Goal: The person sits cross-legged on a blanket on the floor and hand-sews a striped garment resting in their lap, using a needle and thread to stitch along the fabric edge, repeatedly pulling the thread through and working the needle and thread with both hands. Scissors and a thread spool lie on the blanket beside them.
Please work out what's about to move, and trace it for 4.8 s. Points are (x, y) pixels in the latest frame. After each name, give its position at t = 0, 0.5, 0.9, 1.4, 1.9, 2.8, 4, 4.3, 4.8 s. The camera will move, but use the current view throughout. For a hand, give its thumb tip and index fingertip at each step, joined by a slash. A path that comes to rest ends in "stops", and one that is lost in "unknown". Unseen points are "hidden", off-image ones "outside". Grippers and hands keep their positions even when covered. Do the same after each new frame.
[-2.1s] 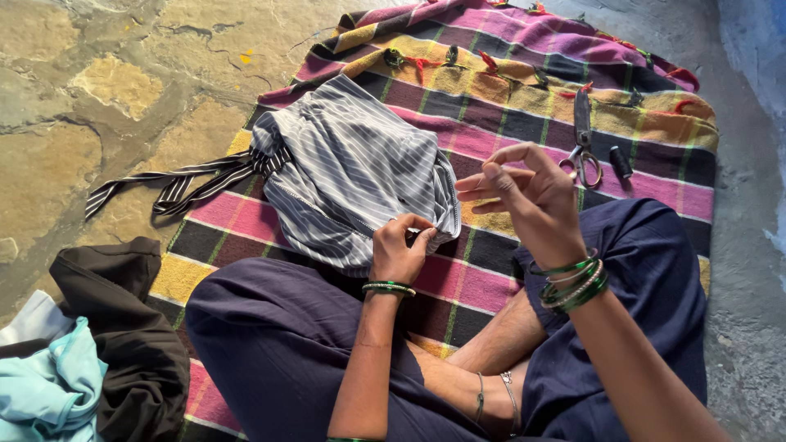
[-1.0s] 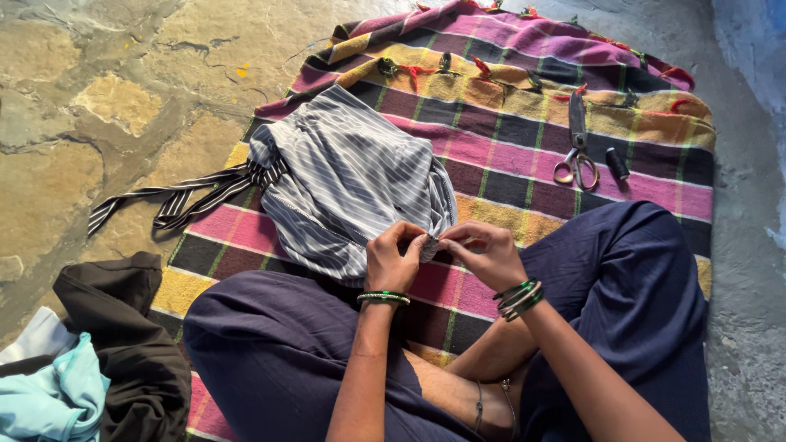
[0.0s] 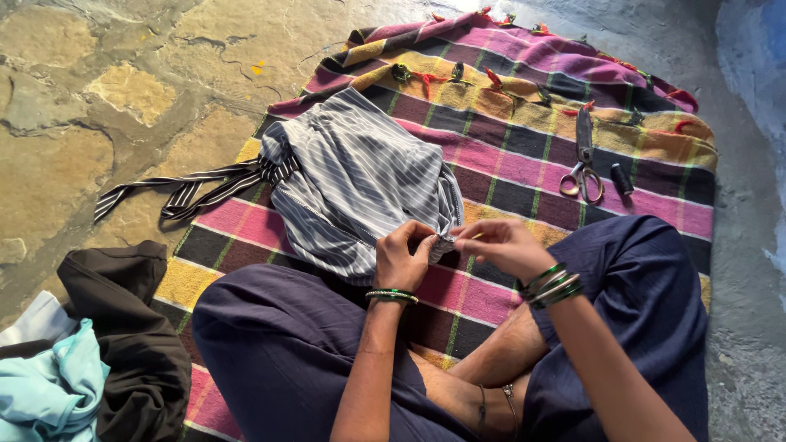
sewing needle with thread: (450, 238) (445, 232) (461, 205) (441, 242) (450, 219) (487, 140) (507, 65) (511, 56) (521, 41)
right hand: (461, 245)/(459, 243) (461, 218)/(455, 220) (472, 189)/(462, 191) (452, 240)/(449, 239) (465, 201)/(458, 202) (490, 121)/(482, 118) (512, 38)/(511, 42) (516, 25)/(507, 25) (533, 17)/(512, 25)

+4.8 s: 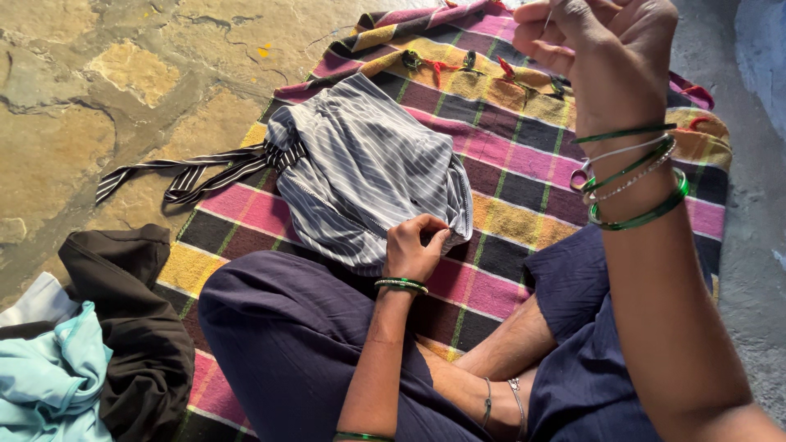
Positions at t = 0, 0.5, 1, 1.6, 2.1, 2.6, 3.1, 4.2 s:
grey and white striped garment: (367, 174) (368, 173) (367, 173) (372, 171) (380, 162) (381, 161) (387, 162) (391, 162)
sewing needle with thread: (549, 16) (601, 24) (644, 31) (664, 16) (464, 220) (462, 224) (470, 223) (442, 237)
left hand: (447, 231)/(444, 226) (445, 232)/(443, 228) (445, 231)/(442, 227) (445, 233)/(440, 229) (445, 229)/(445, 229) (439, 247)/(443, 233) (449, 231)/(445, 229) (445, 228)/(439, 224)
right hand: outside outside outside (672, 24)/(670, 8) (472, 221)/(461, 219) (474, 220)/(467, 219) (478, 222)/(473, 219) (452, 246)/(445, 245)

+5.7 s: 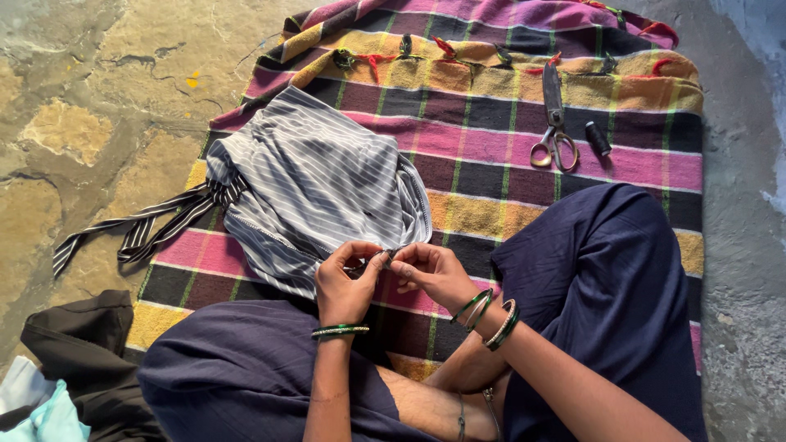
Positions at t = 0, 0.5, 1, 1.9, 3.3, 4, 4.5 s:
grey and white striped garment: (317, 192) (319, 190) (319, 190) (319, 190) (309, 192) (305, 192) (301, 193)
sewing needle with thread: (388, 260) (388, 261) (388, 261) (388, 259) (404, 230) (401, 234) (409, 234)
right hand: (399, 267)/(395, 263) (398, 267)/(394, 264) (399, 266)/(395, 264) (398, 264)/(394, 263) (414, 227)/(412, 225) (409, 228)/(406, 228) (422, 223)/(412, 215)

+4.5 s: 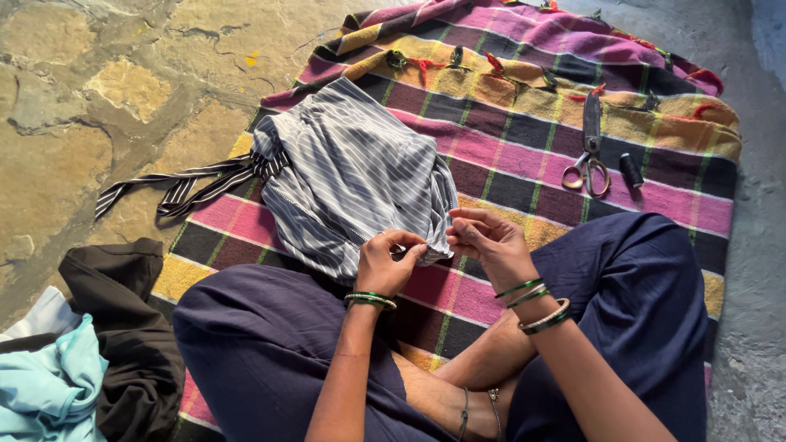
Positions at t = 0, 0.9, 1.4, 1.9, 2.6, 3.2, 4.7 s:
sewing needle with thread: (448, 231) (430, 264) (438, 251) (450, 246) (459, 239) (474, 195) (523, 110)
right hand: (463, 223)/(454, 214) (443, 271)/(434, 267) (447, 261)/(446, 244) (457, 254)/(454, 242) (464, 238)/(464, 225) (478, 190)/(476, 182) (537, 105)/(532, 111)

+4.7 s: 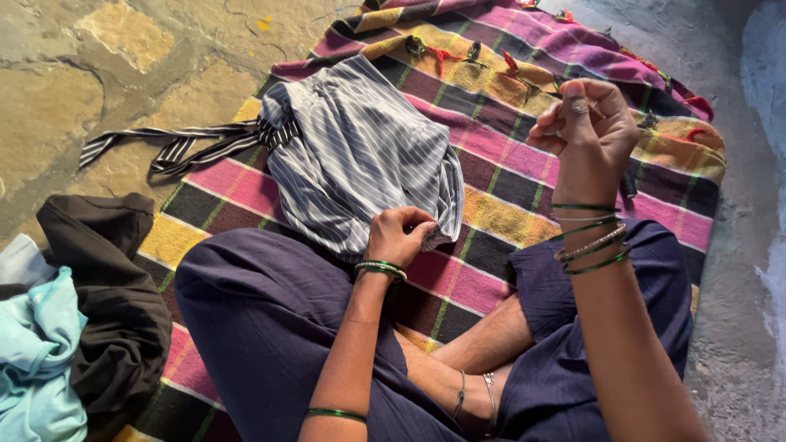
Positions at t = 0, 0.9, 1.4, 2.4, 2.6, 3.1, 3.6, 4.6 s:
grey and white striped garment: (361, 157) (361, 157) (362, 158) (361, 156) (362, 152) (359, 153) (363, 152) (376, 151)
sewing needle with thread: (559, 88) (594, 107) (603, 100) (582, 107) (554, 106) (574, 95) (466, 201) (438, 228)
right hand: (574, 84)/(565, 91) (603, 106)/(595, 110) (612, 95)/(602, 102) (588, 105)/(583, 108) (567, 106)/(562, 108) (577, 91)/(573, 91) (478, 199)/(469, 192) (450, 227)/(447, 221)

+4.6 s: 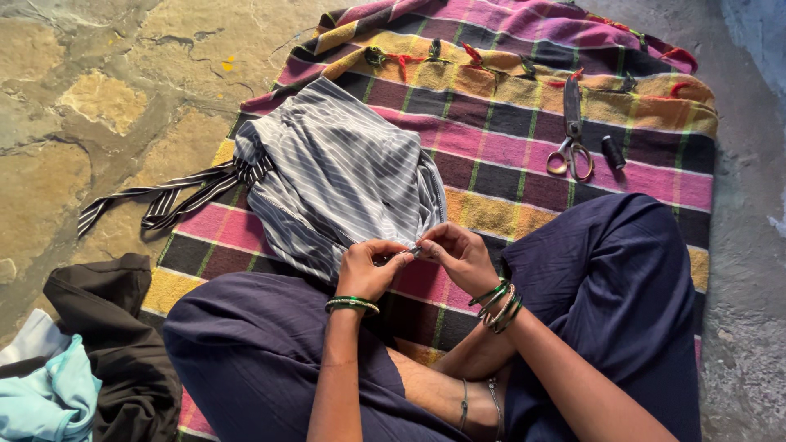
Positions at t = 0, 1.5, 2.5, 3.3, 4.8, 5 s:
sewing needle with thread: (416, 248) (408, 253) (405, 252) (405, 251) (418, 233) (426, 224)
right hand: (429, 245)/(424, 240) (416, 260)/(413, 252) (414, 258)/(410, 252) (414, 257)/(408, 249) (425, 226)/(419, 227) (442, 220)/(435, 218)

